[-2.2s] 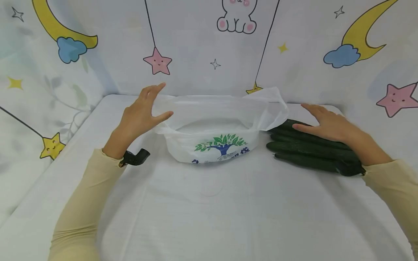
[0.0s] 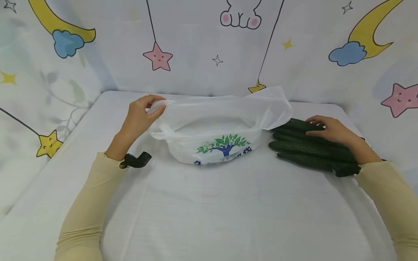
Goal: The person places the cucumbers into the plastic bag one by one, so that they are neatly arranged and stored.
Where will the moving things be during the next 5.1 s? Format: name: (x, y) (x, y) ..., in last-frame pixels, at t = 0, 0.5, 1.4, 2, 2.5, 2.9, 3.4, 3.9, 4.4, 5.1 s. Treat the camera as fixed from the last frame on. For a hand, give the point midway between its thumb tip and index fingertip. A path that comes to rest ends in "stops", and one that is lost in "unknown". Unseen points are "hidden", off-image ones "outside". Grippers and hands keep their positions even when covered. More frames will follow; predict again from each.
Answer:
dark green cucumber: (316, 130) (316, 130) (317, 127) (317, 128) (317, 129) (316, 129) (315, 131) (314, 135) (311, 139) (306, 142)
right hand: (308, 127) (309, 127) (313, 124) (313, 126) (313, 127) (311, 128) (308, 131) (306, 135) (303, 139) (298, 142)

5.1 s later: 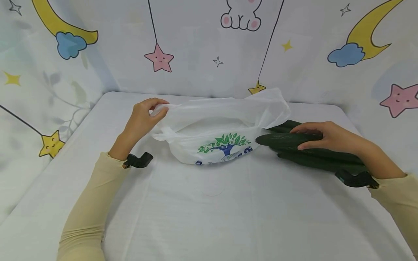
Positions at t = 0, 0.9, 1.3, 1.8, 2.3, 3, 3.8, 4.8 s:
dark green cucumber: (306, 141) (299, 131) (292, 126) (285, 121) (274, 114) (258, 107) (242, 100) (219, 104)
right hand: (298, 142) (295, 133) (289, 128) (280, 122) (270, 116) (254, 109) (240, 102) (217, 107)

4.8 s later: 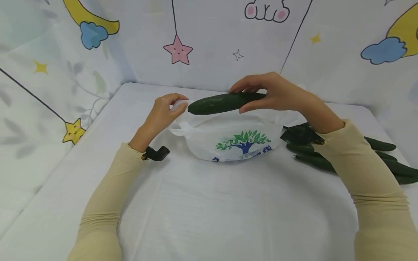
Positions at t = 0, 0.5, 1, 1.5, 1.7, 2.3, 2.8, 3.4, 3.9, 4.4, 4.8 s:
dark green cucumber: (240, 101) (235, 104) (233, 107) (234, 111) (235, 113) (235, 119) (234, 123) (232, 128) (231, 128) (229, 133) (229, 134)
right hand: (238, 103) (233, 105) (232, 107) (233, 111) (233, 112) (232, 120) (231, 124) (227, 131) (227, 131) (225, 135) (226, 137)

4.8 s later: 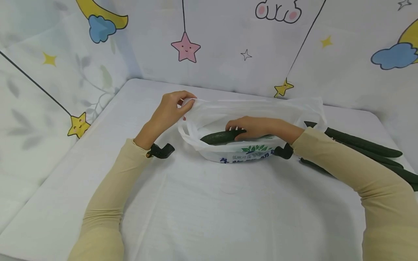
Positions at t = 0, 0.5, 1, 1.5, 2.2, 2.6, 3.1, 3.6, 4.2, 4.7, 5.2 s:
right hand: (232, 137) (236, 136) (240, 131) (244, 128) (250, 123) (257, 121) (269, 119) (282, 120) (298, 124) (309, 124) (321, 125)

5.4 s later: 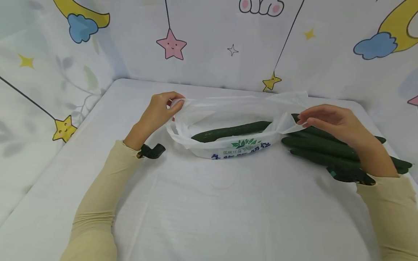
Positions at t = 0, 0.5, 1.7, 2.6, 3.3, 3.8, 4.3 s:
right hand: (309, 120) (317, 128) (338, 140) (338, 148) (341, 148) (343, 149) (338, 148)

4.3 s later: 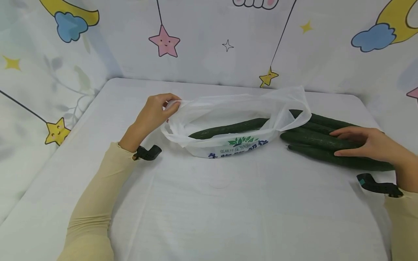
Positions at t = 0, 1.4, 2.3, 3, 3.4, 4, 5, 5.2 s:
dark green cucumber: (340, 144) (338, 146) (331, 150) (325, 145) (319, 139) (312, 133) (293, 125) (289, 125)
right hand: (336, 144) (336, 147) (330, 152) (329, 148) (323, 144) (315, 137) (291, 129) (288, 129)

